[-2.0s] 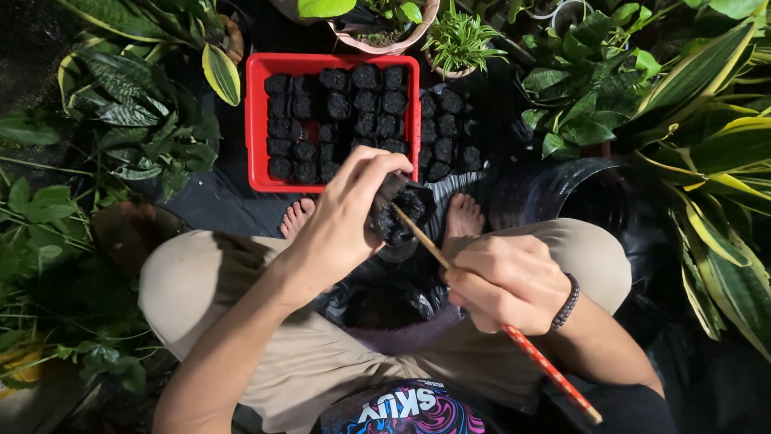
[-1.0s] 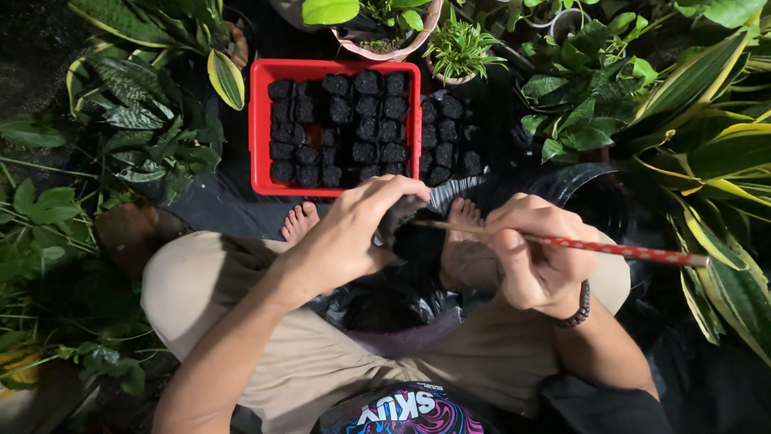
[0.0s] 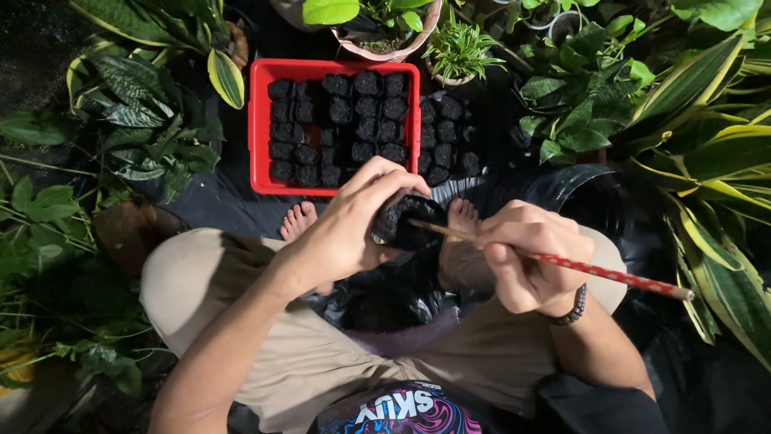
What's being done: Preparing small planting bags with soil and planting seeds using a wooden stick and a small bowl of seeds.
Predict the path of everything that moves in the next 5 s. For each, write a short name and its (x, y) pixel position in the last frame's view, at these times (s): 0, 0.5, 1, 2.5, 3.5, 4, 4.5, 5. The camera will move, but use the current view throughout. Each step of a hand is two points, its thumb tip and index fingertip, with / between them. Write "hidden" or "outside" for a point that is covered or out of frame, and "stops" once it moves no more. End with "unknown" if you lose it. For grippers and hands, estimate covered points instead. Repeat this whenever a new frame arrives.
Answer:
small black soil-filled planting bag: (407, 222) (390, 214) (336, 181) (348, 173) (287, 150) (347, 178) (360, 190) (359, 187)
wooden stick with red patterned end: (548, 258) (606, 130) (472, 110) hidden (412, 154) stops
small glass bowl of seeds: (391, 255) (391, 255) (391, 255) (384, 252) (320, 271) (375, 277) (355, 255) (322, 246)
left hand: (397, 257)/(427, 192) (389, 241)/(401, 176) (358, 205)/(338, 148) (378, 197)/(352, 137) (343, 184)/(285, 121) (387, 206)/(349, 138) (388, 207)/(364, 146) (387, 206)/(360, 152)
right hand: (492, 238)/(491, 240) (633, 117)/(619, 120) (477, 98)/(470, 113) (397, 219)/(425, 209) (350, 264)/(347, 180) (396, 251)/(444, 162) (394, 252)/(446, 174) (419, 237)/(426, 201)

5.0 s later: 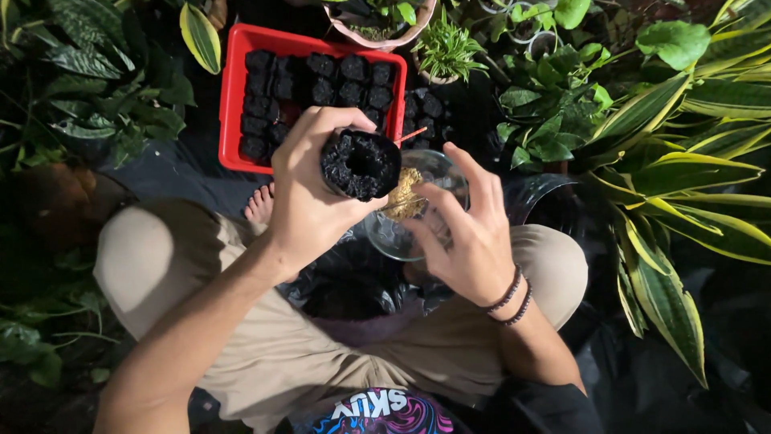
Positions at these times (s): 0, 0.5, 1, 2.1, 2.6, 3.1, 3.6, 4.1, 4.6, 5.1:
small black soil-filled planting bag: (360, 164) (368, 173) (366, 173) (375, 181) (374, 180) (374, 181) (376, 183) (375, 181) (374, 181) (405, 212)
small glass bowl of seeds: (416, 205) (408, 212) (407, 215) (411, 218) (412, 217) (411, 219) (412, 220) (410, 220) (410, 220) (420, 247)
metal tweezers: (412, 203) (411, 210) (440, 220) hidden hidden hidden hidden hidden (425, 224) (453, 239)
left hand: (384, 187)/(369, 128) (393, 191)/(377, 137) (393, 192)/(374, 138) (395, 196)/(381, 143) (395, 194)/(381, 141) (396, 196)/(381, 142) (396, 199)/(383, 145) (394, 197)/(381, 145) (395, 197)/(380, 143) (416, 241)/(410, 180)
right hand: (405, 222)/(418, 187) (417, 212)/(409, 197) (441, 223)/(447, 206) (406, 231)/(406, 220) (411, 229)/(409, 220) (418, 225)/(413, 218) (412, 228)/(408, 221) (416, 226)/(410, 219) (431, 226)/(427, 231) (467, 238)/(486, 252)

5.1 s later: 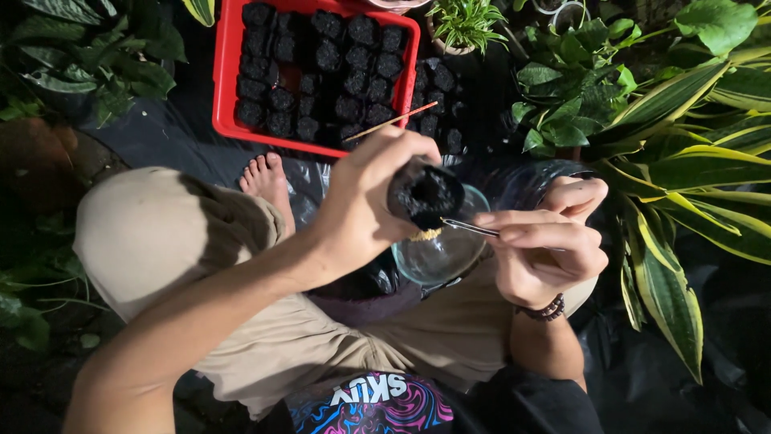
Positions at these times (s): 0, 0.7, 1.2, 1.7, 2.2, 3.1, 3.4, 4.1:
small black soil-filled planting bag: (425, 195) (432, 207) (433, 207) (413, 174) (396, 146) (305, 64) (322, 77) (374, 105)
small glass bowl of seeds: (440, 235) (442, 243) (442, 244) (438, 219) (426, 205) (385, 354) (304, 362) (342, 233)
metal tweezers: (475, 228) (472, 225) (475, 221) (591, 173) hidden hidden hidden hidden
left hand: (433, 227)/(436, 160) (434, 234)/(442, 170) (434, 236)/(442, 169) (437, 192)/(426, 141) (409, 174)/(405, 112) (350, 100)/(315, 30) (368, 116)/(332, 39) (402, 155)/(395, 73)
right hand: (489, 227)/(511, 244) (483, 226)/(505, 242) (485, 223)/(506, 236) (557, 189)/(567, 169) (381, 254)/(452, 129) (350, 202)/(371, 110) (321, 214)/(337, 148) (340, 216)/(348, 160)

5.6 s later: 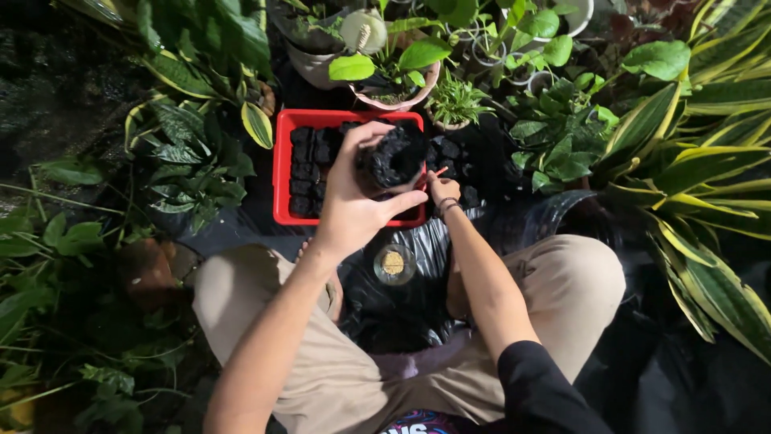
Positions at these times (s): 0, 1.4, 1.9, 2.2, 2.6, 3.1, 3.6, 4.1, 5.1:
small black soil-filled planting bag: (390, 159) (395, 197) (413, 218) stops
wooden stick with red patterned end: (431, 177) (573, 204) (564, 263) (549, 302) (561, 317) (576, 307) (535, 289) (553, 291) (544, 279)
left hand: (433, 197)/(391, 127) (415, 224)/(409, 165) (409, 256)/(430, 185) (407, 251)/(425, 183) (403, 247)/(427, 184) (418, 247)/(424, 188) (413, 241)/(424, 182) (405, 251)/(432, 180) (434, 254)/(419, 189)
right hand: (428, 172)/(434, 180) (653, 213)/(640, 212) (625, 302)/(612, 276) (600, 335)/(596, 319) (611, 344)/(599, 326) (636, 343)/(620, 319) (557, 301)/(563, 311) (611, 335)/(599, 311) (595, 320)/(584, 299)

